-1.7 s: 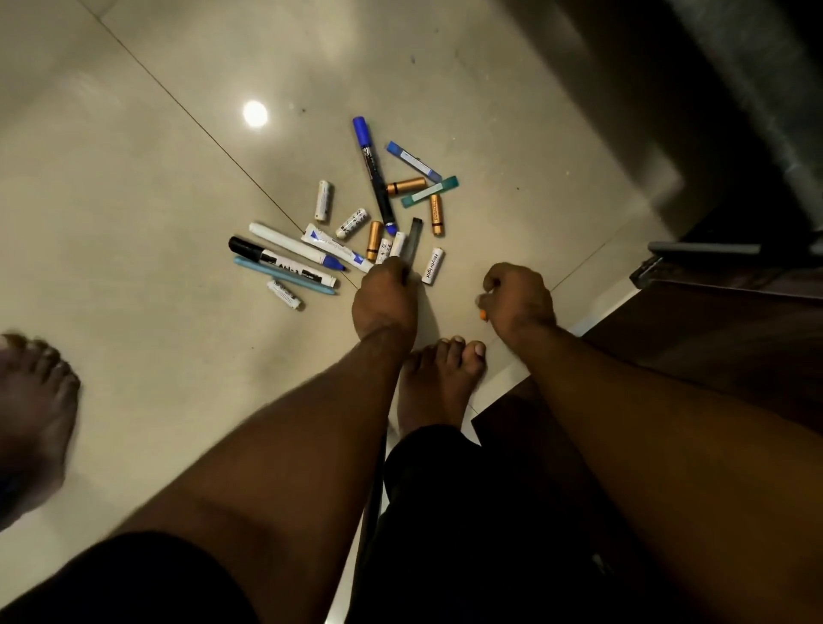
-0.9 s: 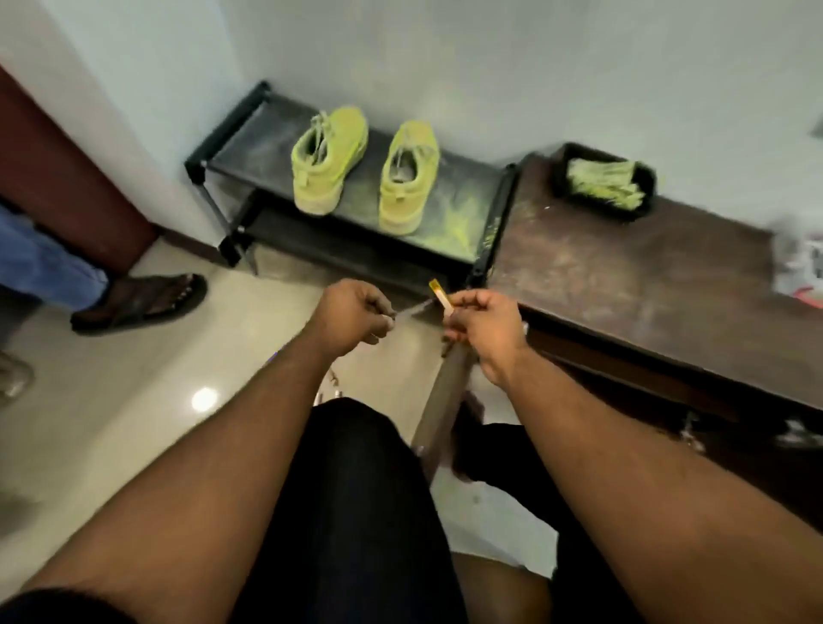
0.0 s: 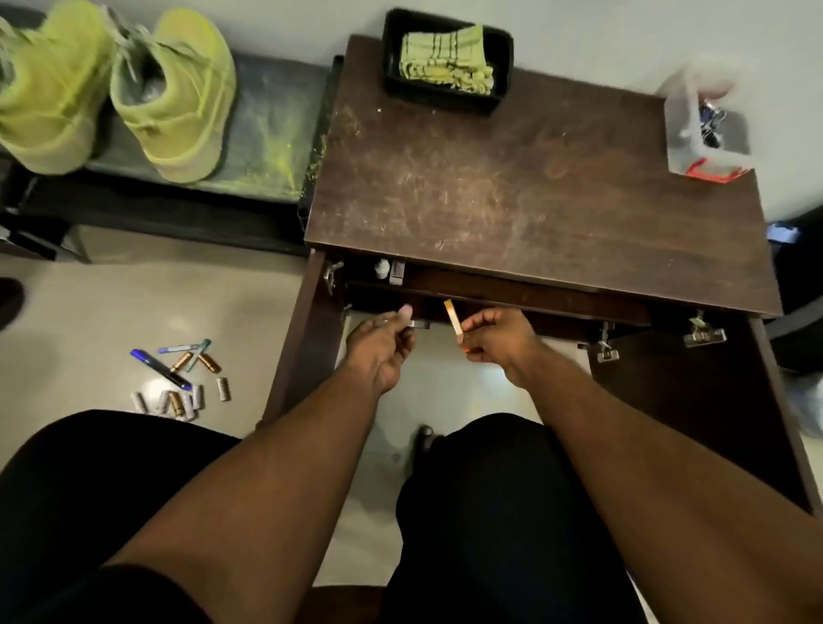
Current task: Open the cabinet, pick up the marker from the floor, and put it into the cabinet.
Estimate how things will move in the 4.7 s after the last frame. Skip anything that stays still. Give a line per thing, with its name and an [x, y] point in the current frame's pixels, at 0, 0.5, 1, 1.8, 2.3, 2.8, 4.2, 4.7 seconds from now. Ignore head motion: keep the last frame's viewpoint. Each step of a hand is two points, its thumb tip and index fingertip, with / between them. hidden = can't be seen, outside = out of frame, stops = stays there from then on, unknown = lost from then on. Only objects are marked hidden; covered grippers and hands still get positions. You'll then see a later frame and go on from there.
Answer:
orange pencil lead case: [454, 320] [449, 292] [438, 290] [427, 281] [420, 277] [413, 274] stops
grey pencil lead case: [415, 324] [408, 303] [417, 286] [412, 275] stops
left hand: [412, 313]/[403, 315] [425, 311]/[425, 306] [422, 292]/[404, 295] [415, 300]/[411, 297] unknown
right hand: [460, 348]/[462, 333] [447, 307]/[456, 298] [441, 299]/[442, 291] [438, 288]/[439, 283] unknown

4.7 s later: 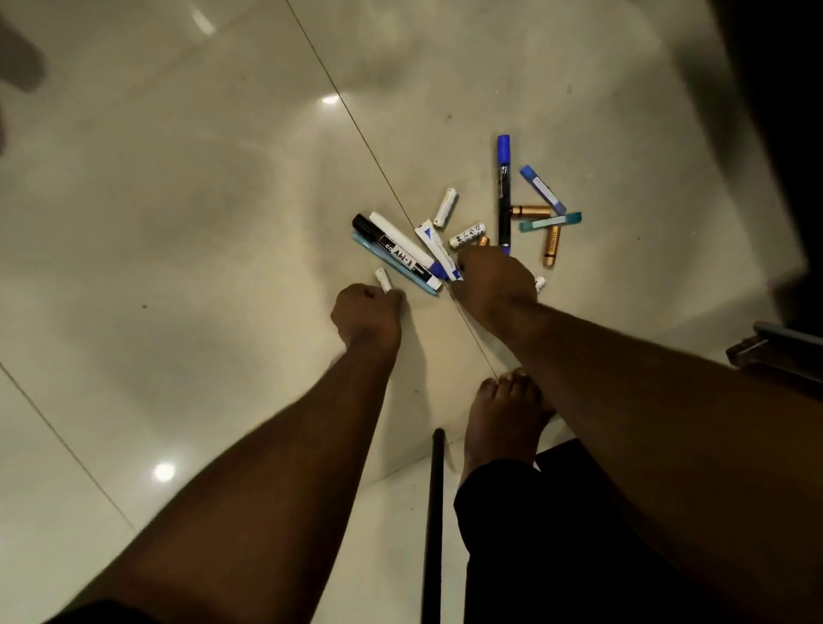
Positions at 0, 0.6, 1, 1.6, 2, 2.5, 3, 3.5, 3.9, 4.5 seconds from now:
white battery: [383, 280] outside hidden outside outside outside outside hidden hidden hidden
small white and blue tube: [438, 251] outside hidden outside outside outside outside hidden hidden hidden
left hand: [399, 287]/[391, 299] [679, 312]/[686, 342] unknown
right hand: [453, 280]/[459, 269] outside unknown

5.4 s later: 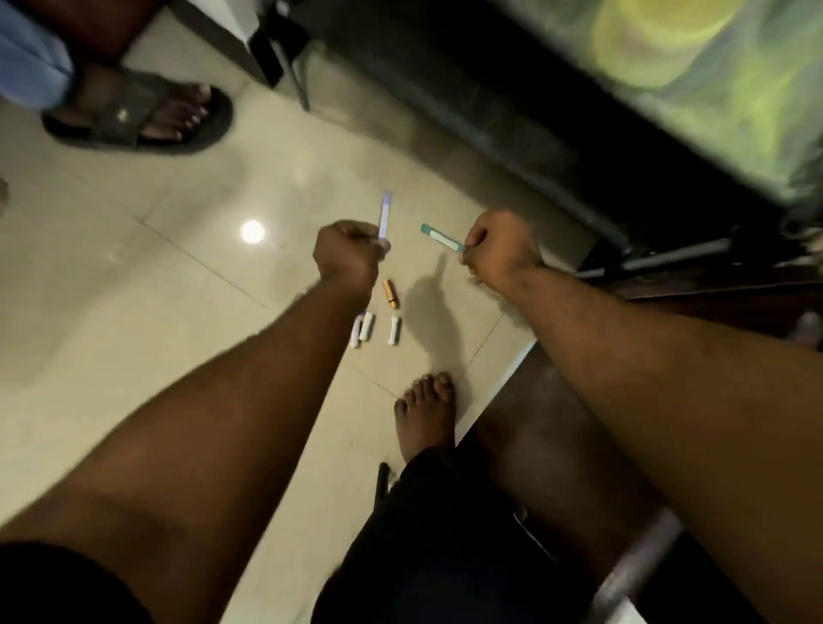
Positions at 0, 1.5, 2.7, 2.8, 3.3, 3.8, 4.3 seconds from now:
blue pencil lead case: [385, 219] [776, 368] [776, 348] stops
teal pencil lead case: [444, 239] [812, 400] [790, 356] stops
left hand: [390, 248]/[382, 233] [757, 402]/[772, 396] outside outside [215, 306]/[237, 266] [258, 349]/[268, 338] [265, 335]/[251, 334]
right hand: [465, 256]/[466, 251] [780, 427]/[790, 423] outside outside [429, 286]/[414, 271] [367, 295]/[359, 293] [347, 302]/[343, 298]

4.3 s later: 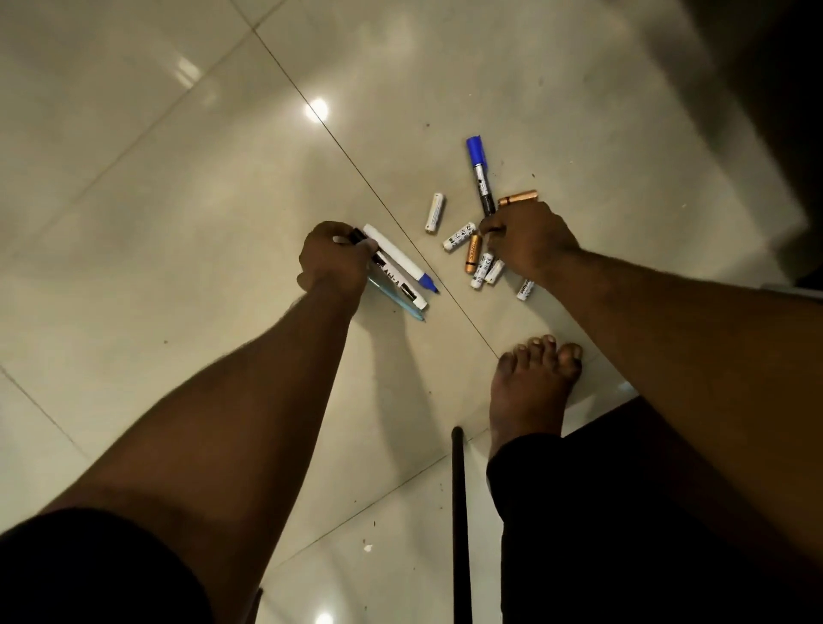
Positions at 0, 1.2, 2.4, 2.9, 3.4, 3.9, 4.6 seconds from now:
white marker with black cap: [388, 269] hidden outside outside outside outside outside
black marker with blue cap: [482, 180] hidden outside outside outside outside outside

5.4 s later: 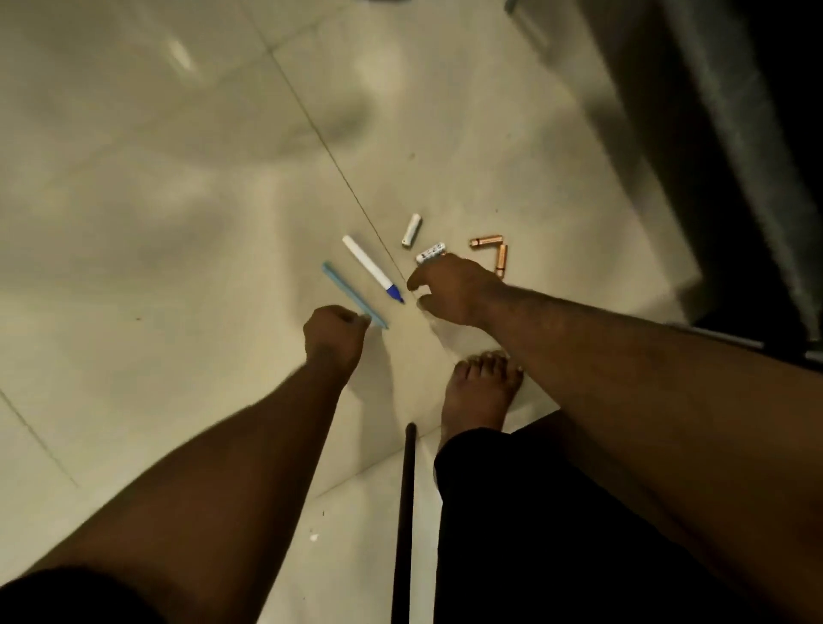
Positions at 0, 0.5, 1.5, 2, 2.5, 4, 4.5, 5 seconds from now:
light blue pen: [354, 295] [356, 274] outside outside outside hidden hidden hidden
white pen with blue tip: [373, 269] [378, 251] outside outside outside hidden hidden hidden
left hand: [371, 316]/[365, 326] [377, 317]/[377, 326] outside outside outside unknown
right hand: [420, 299]/[410, 283] [405, 269]/[409, 260] outside outside outside unknown

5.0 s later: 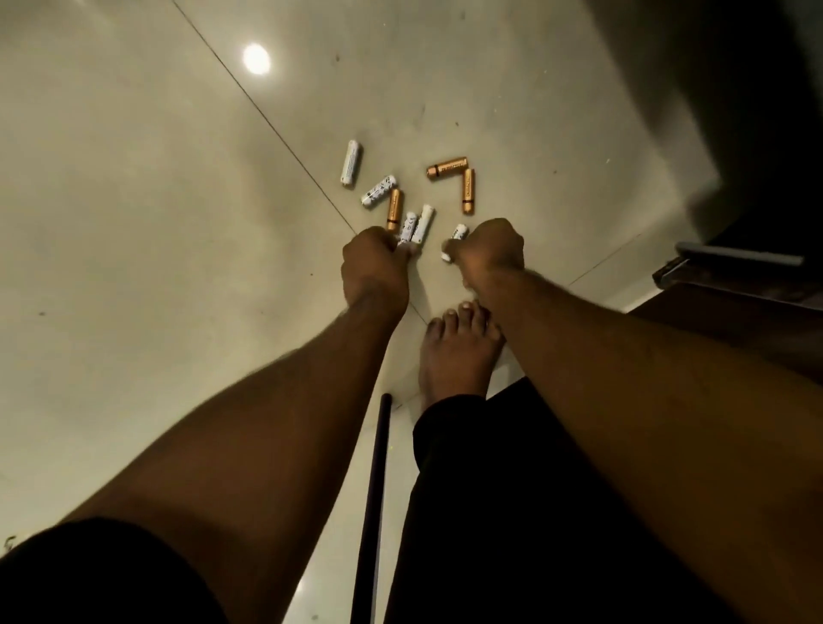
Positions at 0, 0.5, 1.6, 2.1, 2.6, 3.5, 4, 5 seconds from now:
white battery: [408, 229] [542, 227] outside outside outside hidden hidden hidden
white battery: [454, 242] [718, 241] outside outside outside hidden hidden hidden
left hand: [413, 239]/[400, 244] [536, 265]/[526, 287] outside unknown
right hand: [435, 244]/[458, 249] [693, 265]/[730, 199] outside unknown

